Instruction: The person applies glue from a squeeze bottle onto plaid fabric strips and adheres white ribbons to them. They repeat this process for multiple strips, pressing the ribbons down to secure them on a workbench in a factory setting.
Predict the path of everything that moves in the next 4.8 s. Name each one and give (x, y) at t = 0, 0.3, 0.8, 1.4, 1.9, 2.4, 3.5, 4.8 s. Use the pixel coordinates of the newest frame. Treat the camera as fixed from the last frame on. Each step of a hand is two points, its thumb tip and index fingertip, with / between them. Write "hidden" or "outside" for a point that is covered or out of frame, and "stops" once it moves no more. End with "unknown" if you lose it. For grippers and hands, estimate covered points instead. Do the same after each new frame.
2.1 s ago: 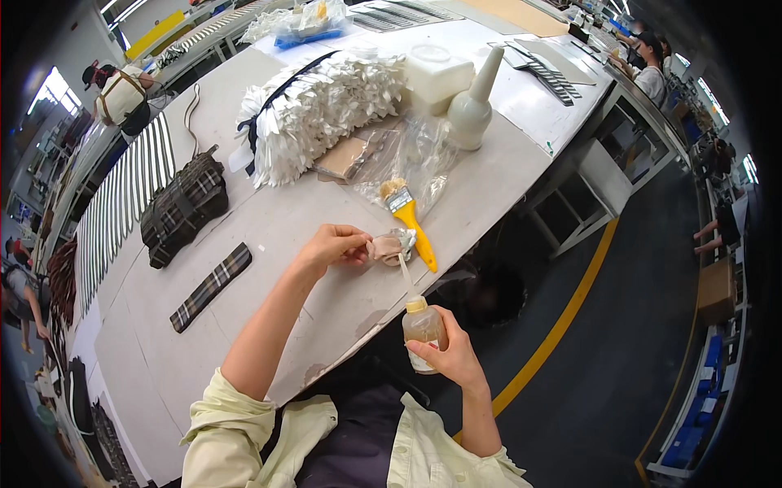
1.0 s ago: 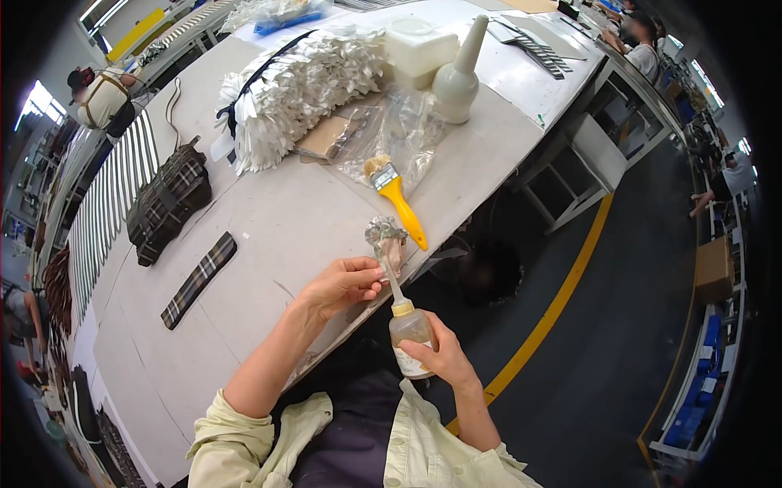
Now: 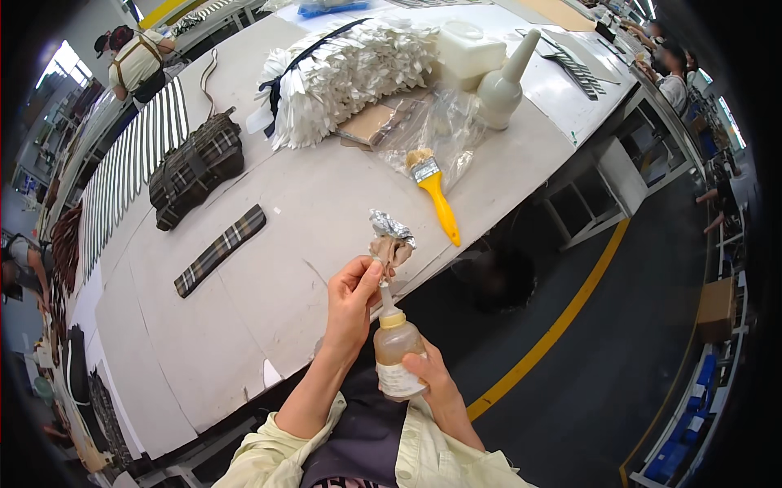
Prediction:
squeeze bottle of amber glue: (398, 355) (390, 349) (403, 371) (416, 369) (424, 357) (422, 370) (502, 408) (495, 184)
crumpled rag with silver foil: (391, 239) (378, 247) (368, 256) (375, 262) (381, 268) (367, 291) (242, 341) (370, 187)
left hand: (377, 265)/(384, 271) (367, 263)/(380, 270) (363, 273)/(374, 274) (370, 281)/(378, 272) (378, 288)/(387, 283) (365, 310)/(373, 309) (269, 361)/(270, 349) (213, 455)/(177, 437)
right hand: (410, 358)/(387, 334) (379, 362)/(401, 326) (431, 358)/(365, 363) (443, 363)/(390, 359) (423, 379)/(421, 341) (399, 367)/(393, 353) (482, 395)/(473, 394) (456, 243)/(473, 226)

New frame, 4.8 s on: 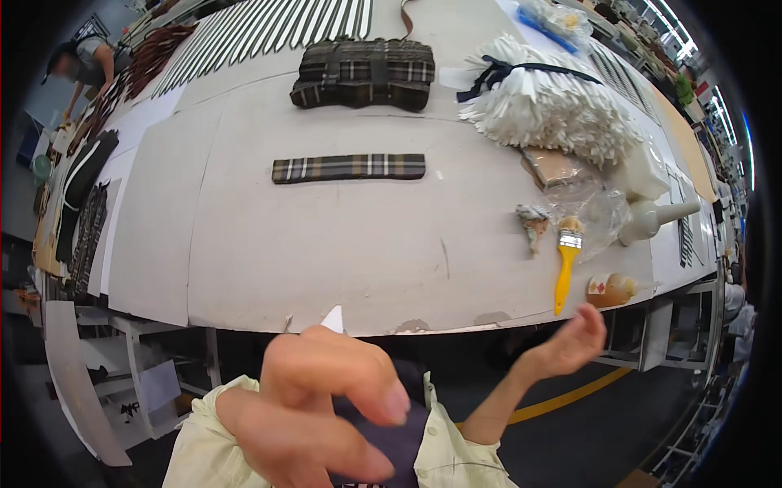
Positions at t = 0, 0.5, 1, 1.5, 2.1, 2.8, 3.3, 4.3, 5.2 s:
squeeze bottle of amber glue: (610, 289) (610, 289) (610, 289) (610, 289) (610, 289) (610, 289) (610, 289) (626, 367) (380, 254)
plaid fabric strip: (348, 167) (348, 167) (348, 167) (361, 170) (468, 136) (348, 225) (344, 242) (342, 240) (336, 245)
left hand: (422, 474)/(355, 444) (280, 401)/(274, 360) (131, 322)/(144, 292) (231, 231)/(231, 223) (280, 191)/(280, 180) (308, 212)/(311, 201) (268, 233)/(270, 224) (257, 229)/(259, 223) (241, 273)/(241, 270)
right hand: (578, 318)/(593, 313) (416, 288)/(424, 271) (339, 227)/(336, 206) (309, 172)/(309, 169) (505, 120)/(477, 93) (369, 228)/(366, 206) (534, 239)/(528, 234) (618, 408)/(646, 329) (370, 269)/(406, 227)

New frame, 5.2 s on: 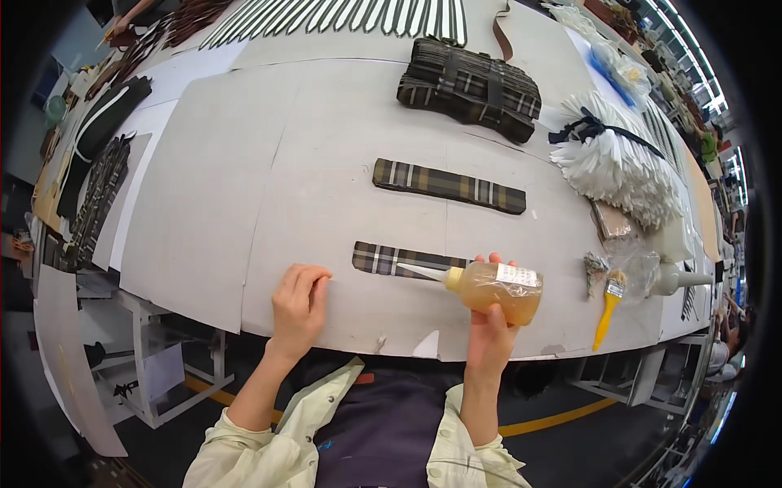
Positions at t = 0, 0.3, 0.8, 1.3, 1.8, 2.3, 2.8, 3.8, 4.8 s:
squeeze bottle of amber glue: (496, 289) (477, 292) (471, 294) (436, 314) (424, 322) (416, 329) (435, 333) (503, 343) (607, 366)
left hand: (322, 280)/(323, 277) (340, 284)/(352, 269) (352, 287)/(359, 269) (359, 290)/(360, 270) (357, 289)/(359, 265) (356, 288)/(359, 263) stops
right hand: (493, 304)/(515, 264) (463, 309)/(492, 261) (442, 310)/(490, 269) (401, 330)/(446, 287) (392, 322)/(417, 299) (392, 333)/(423, 302) (410, 328)/(428, 301) (476, 325)/(511, 306) (595, 370)/(631, 347)

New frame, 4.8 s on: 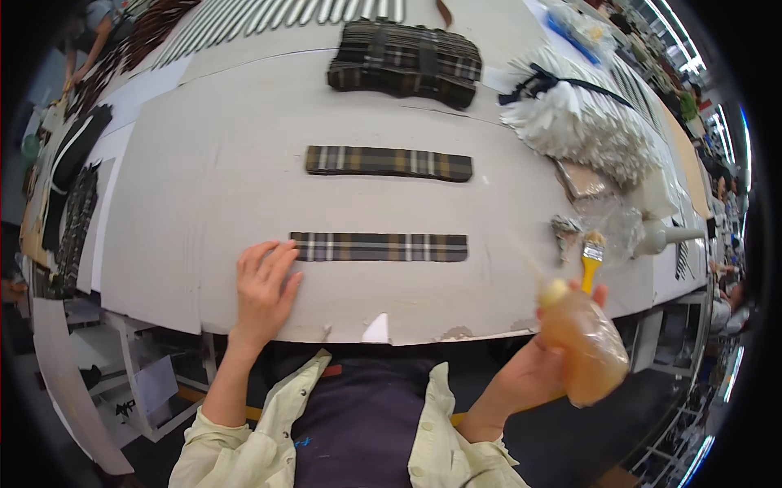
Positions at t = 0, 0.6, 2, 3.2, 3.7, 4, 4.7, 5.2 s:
squeeze bottle of amber glue: (582, 342) (367, 309) (661, 346) (620, 286) stops
white ribbon: hidden hidden hidden hidden (592, 160) (550, 234) (524, 284) (533, 268)
left hand: (296, 275)/(293, 254) (302, 276)/(297, 255) (276, 267)/(278, 252) (228, 268)/(228, 266) (383, 253)/(387, 247) (553, 193)/(550, 201) (558, 254)/(551, 257) (565, 244)/(561, 231)
right hand: (564, 348)/(611, 317) (324, 317)/(371, 277) (656, 339)/(680, 349) (579, 131)/(582, 129) (596, 190)/(602, 191) (553, 282)/(559, 284) (562, 250)/(564, 249) (563, 248)/(558, 246)

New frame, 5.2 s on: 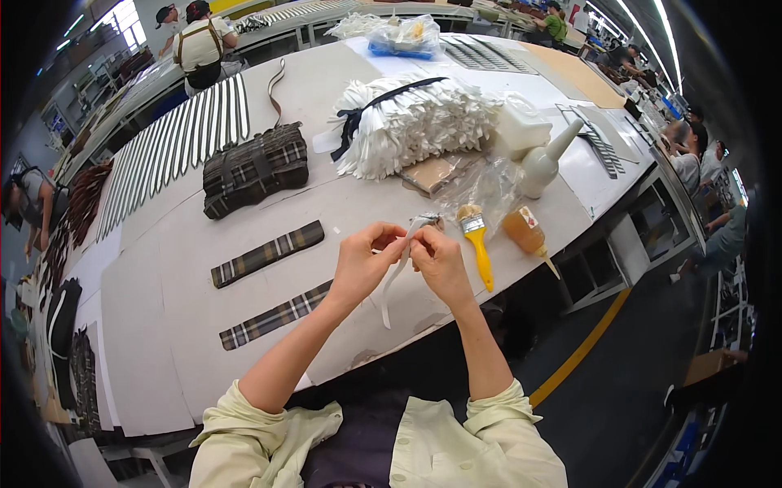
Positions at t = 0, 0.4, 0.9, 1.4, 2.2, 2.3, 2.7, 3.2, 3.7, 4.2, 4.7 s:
white ribbon: (392, 276) (399, 278) (396, 285) (347, 257) (265, 343) (270, 351) (282, 338) (282, 323) stops
left hand: (402, 241)/(400, 232) (392, 240)/(390, 240) (382, 250)/(382, 247) (335, 250)/(338, 250) (223, 337)/(227, 331) (219, 349)/(224, 345) (233, 359)/(235, 357) (232, 347)/(231, 349) stops
right hand: (411, 244)/(409, 244) (401, 244)/(400, 241) (393, 250)/(392, 245) (401, 203)/(396, 204) (307, 351)/(301, 347) (320, 349)/(318, 348) (340, 310)/(340, 312) (345, 292)/(348, 293) (343, 291)/(348, 291) stops

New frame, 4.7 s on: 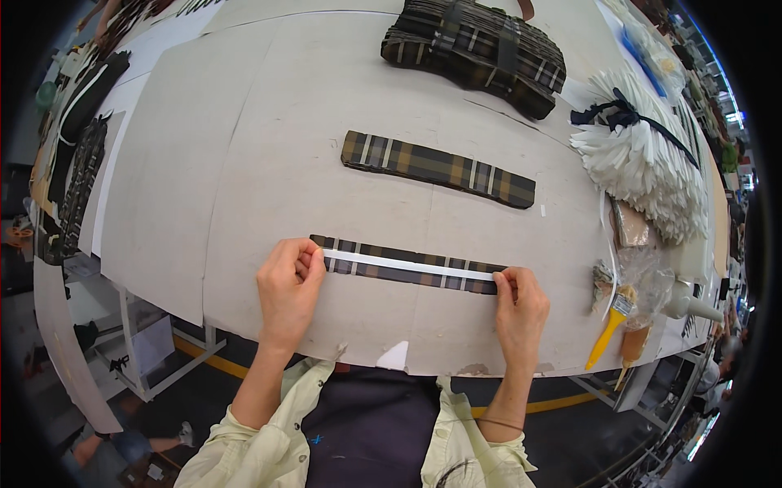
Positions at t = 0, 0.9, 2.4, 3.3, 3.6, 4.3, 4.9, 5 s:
left hand: (317, 254)/(313, 251) (317, 252)/(314, 249) (454, 301)/(482, 277) (308, 290)/(318, 269) (314, 280)/(324, 255) (314, 274)/(324, 247) (311, 273)/(324, 247) (309, 270)/(323, 246)
right hand: (502, 275)/(506, 279) (502, 275)/(506, 278) (509, 306)/(510, 289) (399, 297)/(385, 271) (370, 280)/(353, 255) (392, 285)/(377, 259) (458, 299)/(451, 273) (493, 305)/(489, 279)

